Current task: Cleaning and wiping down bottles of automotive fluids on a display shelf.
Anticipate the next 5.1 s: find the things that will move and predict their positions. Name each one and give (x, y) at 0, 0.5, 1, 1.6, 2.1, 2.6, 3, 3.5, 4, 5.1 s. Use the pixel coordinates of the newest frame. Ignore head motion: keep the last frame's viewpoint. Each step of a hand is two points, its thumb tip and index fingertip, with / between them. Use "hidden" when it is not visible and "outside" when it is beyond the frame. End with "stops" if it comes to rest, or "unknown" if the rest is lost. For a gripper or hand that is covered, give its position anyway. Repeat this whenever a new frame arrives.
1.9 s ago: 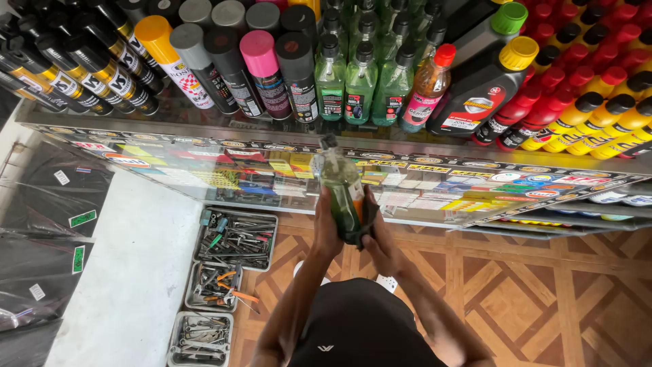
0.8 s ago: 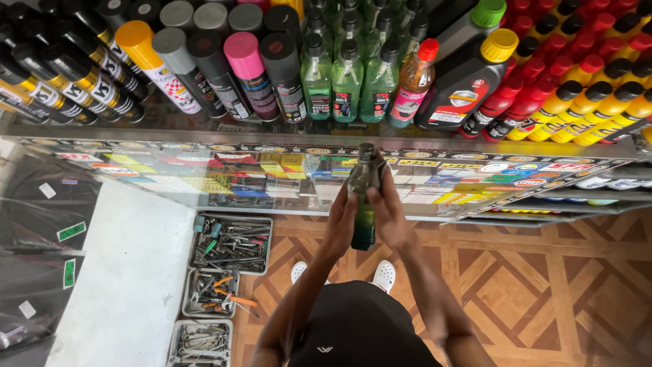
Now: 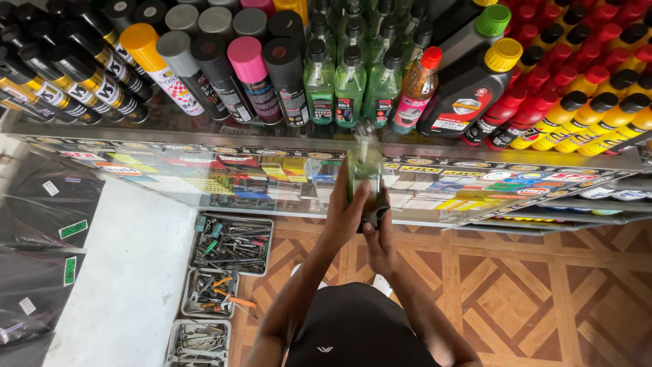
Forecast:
green fluid bottle with orange and white label: (366, 177) (345, 180) (368, 174) (350, 184) (355, 189) (331, 184) (339, 192) (368, 197) (337, 191) (355, 202)
dark grey wiping cloth: (377, 212) (363, 202) (380, 206) (369, 174) (371, 200) (354, 214) (354, 226) (388, 179) (358, 217) (370, 183)
left hand: (373, 182)/(353, 148) (363, 191)/(342, 165) (373, 193)/(348, 163) (368, 193)/(342, 169) (367, 197)/(351, 167) (342, 194)/(322, 162) (358, 200)/(326, 167) (367, 207)/(354, 169) (354, 204)/(326, 175) (352, 209)/(346, 180)
right hand: (366, 224)/(384, 191) (355, 218)/(368, 183) (364, 223)/(369, 196) (364, 195)/(367, 171) (370, 215)/(375, 190) (350, 211)/(343, 201) (362, 212)/(344, 214) (375, 199)/(380, 166) (347, 226)/(348, 202) (355, 201)/(357, 166)

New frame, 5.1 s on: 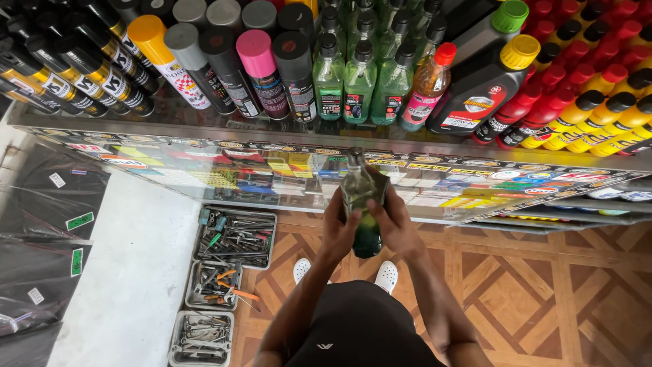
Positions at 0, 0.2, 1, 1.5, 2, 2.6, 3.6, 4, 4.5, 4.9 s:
green fluid bottle with orange and white label: (363, 204) (353, 201) (330, 186) (322, 192) (326, 165) (389, 167) outside outside outside outside
dark grey wiping cloth: (379, 186) (369, 180) (354, 213) (342, 159) (338, 147) (404, 130) outside outside outside outside
left hand: (360, 211)/(354, 182) (348, 204)/(346, 178) (349, 197)/(319, 160) (331, 212)/(331, 181) (347, 185)/(325, 158) (397, 188)/(379, 156) outside outside outside outside
right hand: (364, 204)/(366, 169) (356, 213)/(366, 169) (354, 213)/(337, 208) (320, 185)/(335, 139) (333, 164)/(345, 125) (415, 138)/(396, 127) outside unknown

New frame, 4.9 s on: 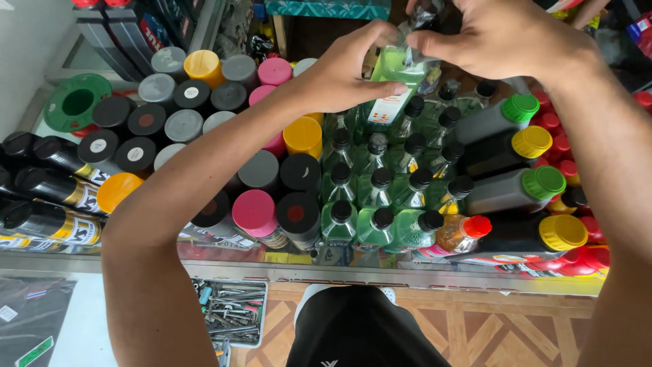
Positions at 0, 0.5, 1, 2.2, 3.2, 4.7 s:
green fluid bottle with orange and white label: (397, 80) (402, 80) (404, 75) (402, 70) (385, 97) (372, 125)
dark grey wiping cloth: (443, 22) (452, 28) (459, 26) (469, 5) (407, 53) (402, 69)
left hand: (397, 91)/(397, 45) (392, 101)/(402, 53) (412, 97)/(418, 36) (412, 75)/(408, 29) (382, 111)/(380, 89) (352, 122)/(374, 74)
right hand: (425, 40)/(421, 10) (436, 57)/(420, 27) (447, 56)/(426, 36) (438, 15)/outside (391, 72)/(388, 58) (404, 88)/(381, 77)

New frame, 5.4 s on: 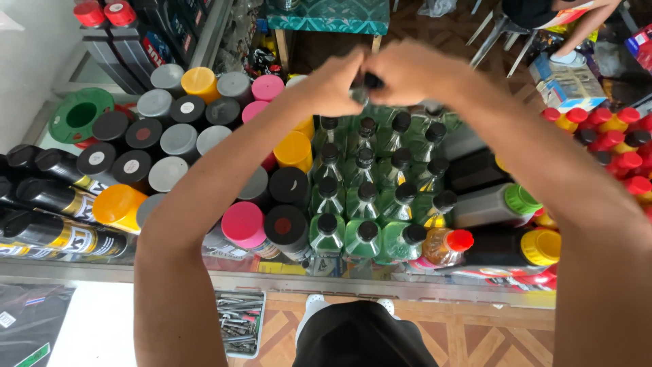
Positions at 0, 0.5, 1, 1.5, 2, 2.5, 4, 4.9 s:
green fluid bottle with dark label: (362, 100) (399, 70) (398, 236) (395, 327) (390, 351) (379, 343) (367, 325) (364, 309)
dark grey wiping cloth: (373, 81) (388, 162) (406, 260) outside outside outside (392, 317) (383, 332)
left hand: (354, 109)/(367, 67) (416, 87)/(411, 43) (424, 271)/(419, 221) (386, 319)/(381, 289) (396, 349)/(372, 311) (374, 336)/(362, 308) (358, 328)/(363, 287) (357, 315)/(355, 285)

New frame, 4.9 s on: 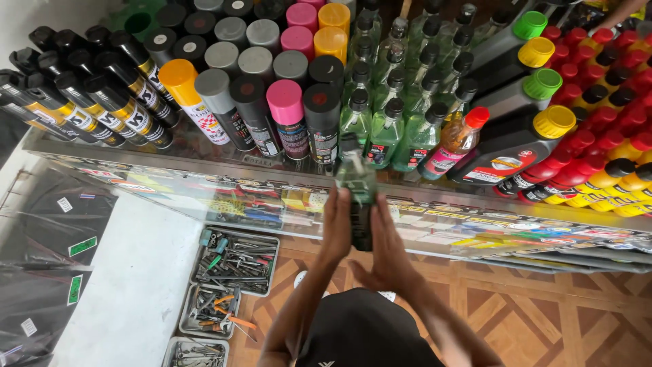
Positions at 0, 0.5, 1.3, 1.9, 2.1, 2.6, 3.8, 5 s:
green fluid bottle with dark label: (358, 194) (373, 200) (359, 189) (369, 184) (354, 182) (356, 191) (369, 191) (371, 197)
dark grey wiping cloth: (372, 209) (381, 213) (381, 223) (372, 224) (372, 227) (370, 210) (383, 211) (379, 199)
left hand: (352, 189)/(352, 178) (371, 195)/(368, 185) (369, 196)/(355, 168) (373, 195)/(359, 163) (352, 185)/(340, 158) (349, 185)/(351, 167) (354, 186)/(366, 175) (364, 195)/(368, 176)
right hand: (350, 259)/(375, 204) (357, 244)/(386, 181) (365, 263)/(383, 214) (356, 244)/(378, 194) (355, 269)/(375, 212) (350, 259)/(371, 206) (365, 252)/(387, 197) (354, 231)/(384, 179)

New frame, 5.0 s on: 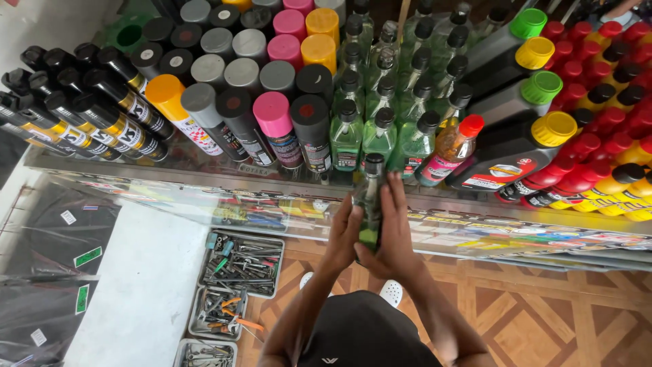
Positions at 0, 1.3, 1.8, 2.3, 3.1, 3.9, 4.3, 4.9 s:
green fluid bottle with dark label: (370, 206) (361, 190) (392, 182) (358, 186) (375, 203) (355, 189) (365, 195) (360, 188)
dark grey wiping cloth: (378, 209) (378, 221) (404, 220) (368, 210) (387, 221) (361, 213) stops
left hand: (363, 204)/(367, 183) (346, 188)/(355, 167) (408, 206)/(376, 161) (343, 204)/(344, 171) (366, 212)/(361, 178) (342, 192)/(336, 166) (368, 198)/(356, 170) (352, 196)/(347, 169)
right hand: (353, 242)/(382, 189) (351, 259)/(376, 215) (368, 240)/(418, 202) (351, 272)/(357, 221) (366, 238)/(395, 183) (343, 267)/(355, 212) (344, 243)/(367, 189) (345, 268)/(359, 215)

